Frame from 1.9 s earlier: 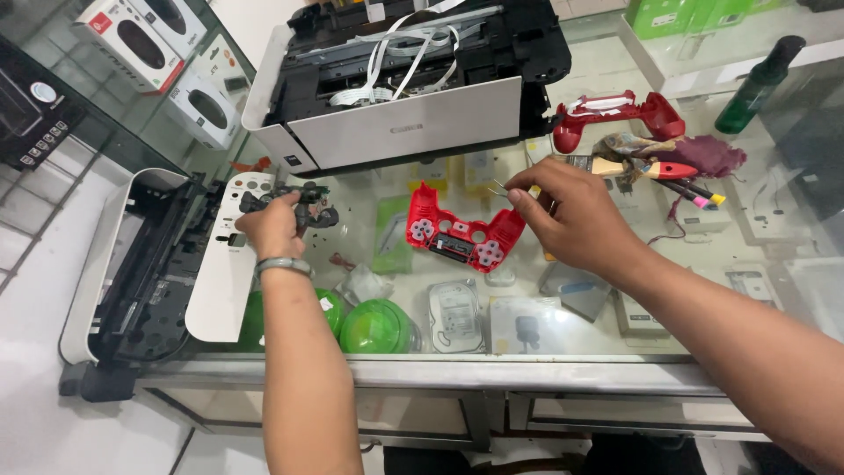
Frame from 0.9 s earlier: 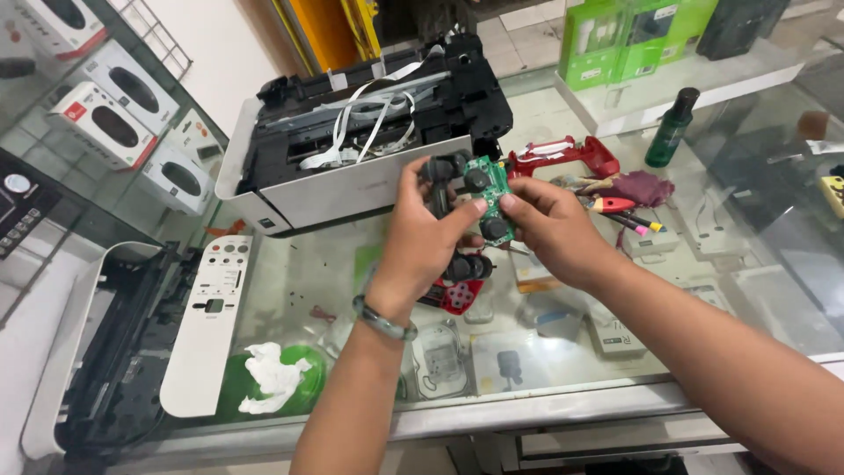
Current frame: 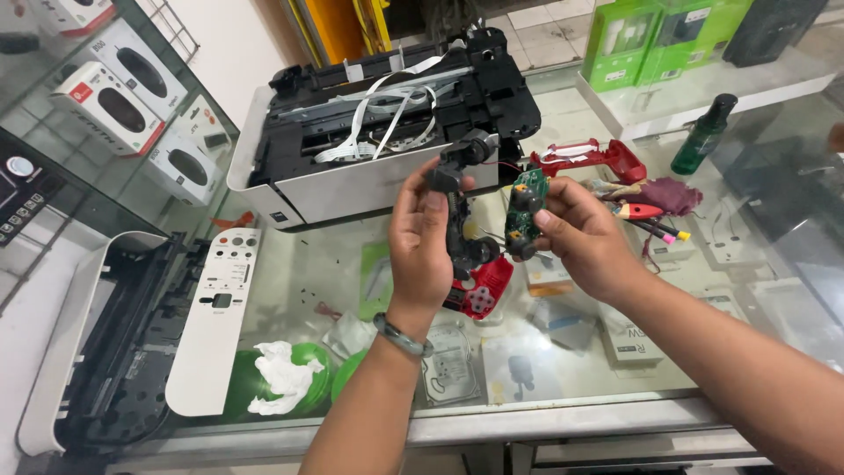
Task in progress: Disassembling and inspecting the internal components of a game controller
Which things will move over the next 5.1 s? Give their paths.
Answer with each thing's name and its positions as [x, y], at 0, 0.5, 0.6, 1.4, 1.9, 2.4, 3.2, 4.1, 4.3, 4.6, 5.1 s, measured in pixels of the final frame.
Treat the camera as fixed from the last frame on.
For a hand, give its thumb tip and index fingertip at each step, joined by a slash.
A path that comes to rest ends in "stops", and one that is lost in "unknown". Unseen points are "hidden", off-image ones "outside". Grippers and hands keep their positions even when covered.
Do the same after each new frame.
black controller inner frame: [458, 205] [464, 203] [468, 203] [479, 205] [477, 202] [487, 214] [484, 213] [482, 207] stops
green circuit board with battery: [526, 211] [524, 211] [527, 217] [520, 205] [512, 215] [511, 227] [520, 208] [512, 231] [510, 224] [510, 218] [518, 208]
left hand: [438, 194]/[441, 162] [444, 200]/[448, 171] [447, 202]/[451, 173] [459, 201]/[458, 176] [453, 197]/[465, 176] [462, 204]/[476, 191] [464, 203]/[468, 190] [448, 210]/[467, 188] [453, 211]/[469, 187] [457, 207]/[475, 183] [451, 199]/[467, 177]
right hand: [537, 212]/[528, 195] [536, 214]/[529, 194] [540, 217]/[528, 198] [536, 211]/[532, 188] [531, 218]/[524, 192] [520, 228]/[511, 208] [524, 219]/[527, 224] [519, 243]/[507, 221] [519, 241]/[515, 219] [516, 233]/[511, 209] [521, 222]/[514, 200]

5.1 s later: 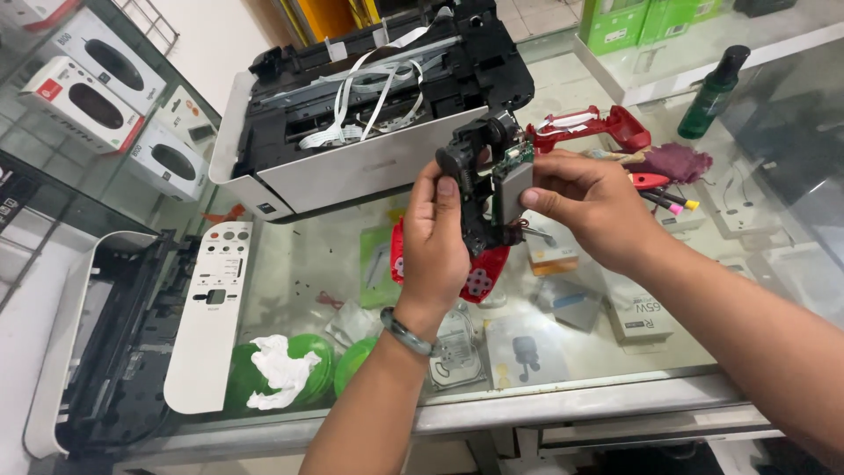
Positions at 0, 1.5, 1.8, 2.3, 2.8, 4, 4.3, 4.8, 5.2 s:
black controller inner frame: [472, 182] [483, 183] [480, 177] [475, 187] [481, 186] [461, 193] [485, 203] [479, 201] [487, 191]
green circuit board with battery: [513, 183] [499, 202] [499, 198] [500, 197] [493, 204] [505, 191] [510, 194] [510, 192] [519, 186]
left hand: [438, 178]/[455, 153] [454, 184]/[470, 161] [449, 181]/[467, 158] [443, 179]/[457, 163] [455, 177]/[465, 163] [432, 177]/[438, 168] [466, 177]/[465, 171] [465, 177]/[471, 178] [506, 196]/[477, 176]
right hand: [516, 198]/[508, 174] [513, 214]/[511, 212] [514, 210]/[516, 205] [512, 211]/[521, 208] [506, 216]/[511, 206] [513, 198]/[526, 193] [519, 201]/[532, 193] [513, 197]/[524, 192] [510, 215]/[532, 200]

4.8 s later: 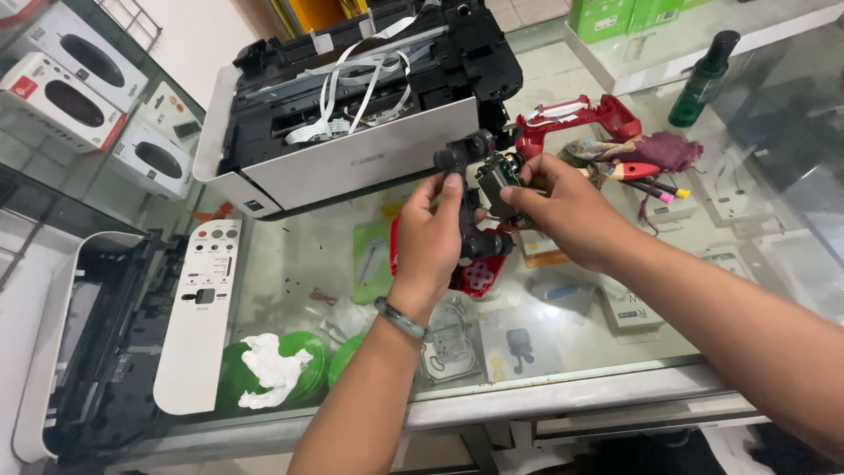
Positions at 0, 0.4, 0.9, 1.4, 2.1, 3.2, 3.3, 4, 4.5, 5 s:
left hand: [453, 171]/[459, 172] [494, 189]/[465, 170] [485, 190]/[457, 161] [455, 174]/[451, 168] [458, 180]/[454, 175] [492, 189]/[451, 156] [494, 192]/[452, 153] [483, 185]/[452, 152] [467, 186]/[456, 161] [435, 172]/[445, 163]
right hand: [502, 191]/[514, 185] [499, 209]/[521, 193] [497, 213]/[519, 196] [514, 168]/[510, 172] [524, 167]/[528, 146] [502, 211]/[505, 163] [502, 217]/[503, 166] [506, 198]/[499, 167] [499, 206]/[502, 162] [518, 187]/[508, 154]

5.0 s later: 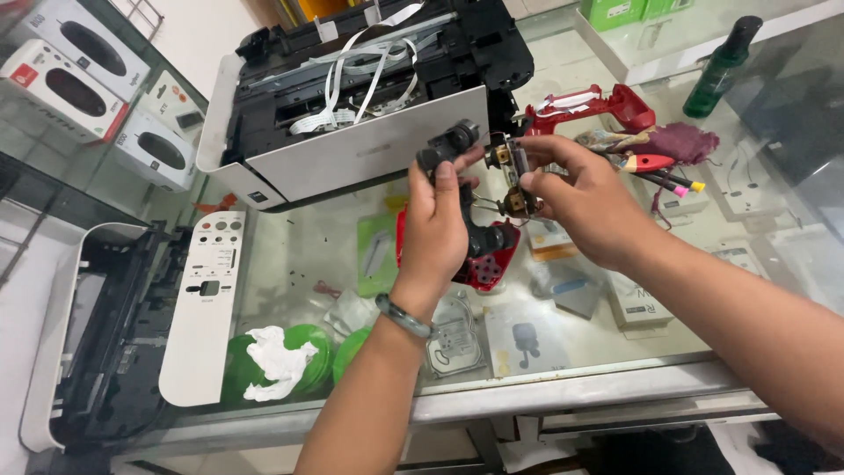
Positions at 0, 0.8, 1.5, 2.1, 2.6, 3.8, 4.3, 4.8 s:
black controller inner frame: [463, 191] [477, 184] [503, 188] [468, 178] [441, 171] [478, 191] [495, 196] [495, 197]
green circuit board with battery: [513, 177] [530, 177] [536, 200] [518, 173] [489, 165] [532, 182] stops
metal tweezers: hidden hidden hidden [540, 215] [528, 215] [516, 171] [522, 184] [524, 185]
left hand: [444, 162]/[454, 152] [452, 164]/[473, 137] [488, 188]/[496, 148] [448, 172]/[454, 140] [414, 164]/[418, 126] [451, 180]/[464, 145] [464, 189]/[488, 159] [467, 189]/[492, 159]
right hand: [529, 178]/[519, 143] [520, 182]/[519, 160] [516, 209]/[508, 189] [596, 109]/[593, 104] [527, 229]/[531, 213] [520, 209]/[527, 171] [546, 190]/[540, 190] [546, 189]/[543, 197]

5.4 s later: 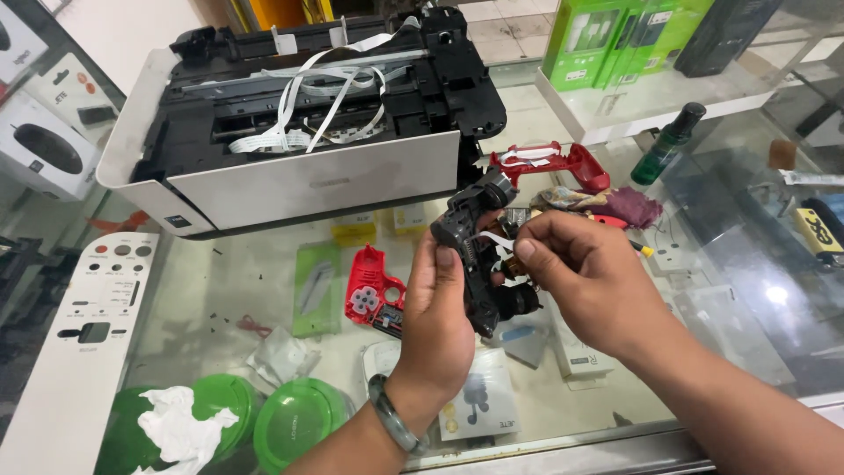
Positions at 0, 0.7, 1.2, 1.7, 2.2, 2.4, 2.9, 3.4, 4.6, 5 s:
black controller inner frame: [475, 255] [457, 244] [458, 245] [464, 246] [480, 254] [473, 254] [469, 260] [476, 270] [468, 267] [463, 259]
green circuit board with battery: [512, 251] [506, 244] [501, 231] [505, 235] [519, 241] [534, 267] [533, 276] [537, 286] [530, 294] [526, 283]
metal tweezers: [506, 244] [510, 237] [495, 252] [501, 252] [508, 255] [526, 235] [559, 221] [567, 231] [538, 218] [539, 207]
left hand: [447, 245]/[475, 215] [425, 235]/[451, 203] [424, 235]/[448, 206] [438, 234]/[471, 199] [454, 241]/[482, 213] [439, 232]/[469, 207] [438, 233]/[464, 213] [458, 261]/[472, 225] [459, 259]/[465, 234] [463, 247]/[464, 226]
right hand: [519, 243]/[522, 264] [532, 240]/[533, 243] [514, 257]/[512, 262] [515, 251]/[518, 267] [526, 255]/[547, 283] [547, 237]/[548, 243] [573, 237]/[584, 228] [543, 237]/[546, 234] [512, 255]/[499, 234] [525, 228]/[509, 236]

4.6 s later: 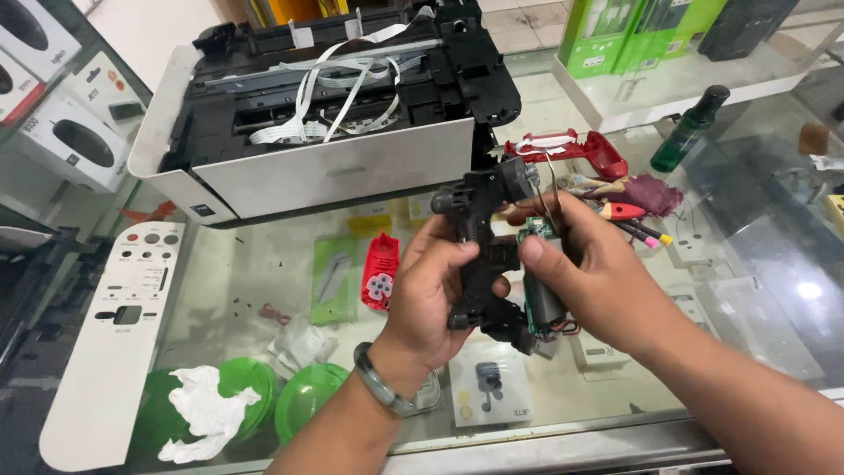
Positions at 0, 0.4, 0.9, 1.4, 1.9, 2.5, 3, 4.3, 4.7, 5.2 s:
black controller inner frame: [481, 253] [476, 246] [457, 229] [477, 214] [470, 198] [476, 209] [500, 227] [507, 236] [508, 238] [505, 253]
green circuit board with battery: [543, 280] [539, 270] [507, 224] [498, 235] hidden hidden [481, 281] [509, 289] [510, 293] [522, 287]
metal tweezers: [551, 205] [553, 193] [552, 287] [526, 277] [533, 245] [561, 217] [588, 192] [591, 168] [590, 168] [616, 205]
left hand: [472, 245]/[478, 221] [476, 234]/[477, 214] [450, 227]/[456, 192] [460, 226]/[456, 181] [471, 222]/[437, 179] [433, 208]/[404, 176] [433, 218]/[441, 181] [483, 233]/[475, 202] [504, 253]/[482, 203] [506, 275]/[481, 216]
right hand: [524, 240]/[512, 221] [539, 214]/[522, 224] [512, 277]/[522, 271] [503, 287]/[508, 283] [500, 250]/[506, 252] [528, 219]/[513, 234] [553, 217]/[551, 238] [548, 183]/[529, 194] [548, 182]/[529, 197] [565, 194]/[543, 206]

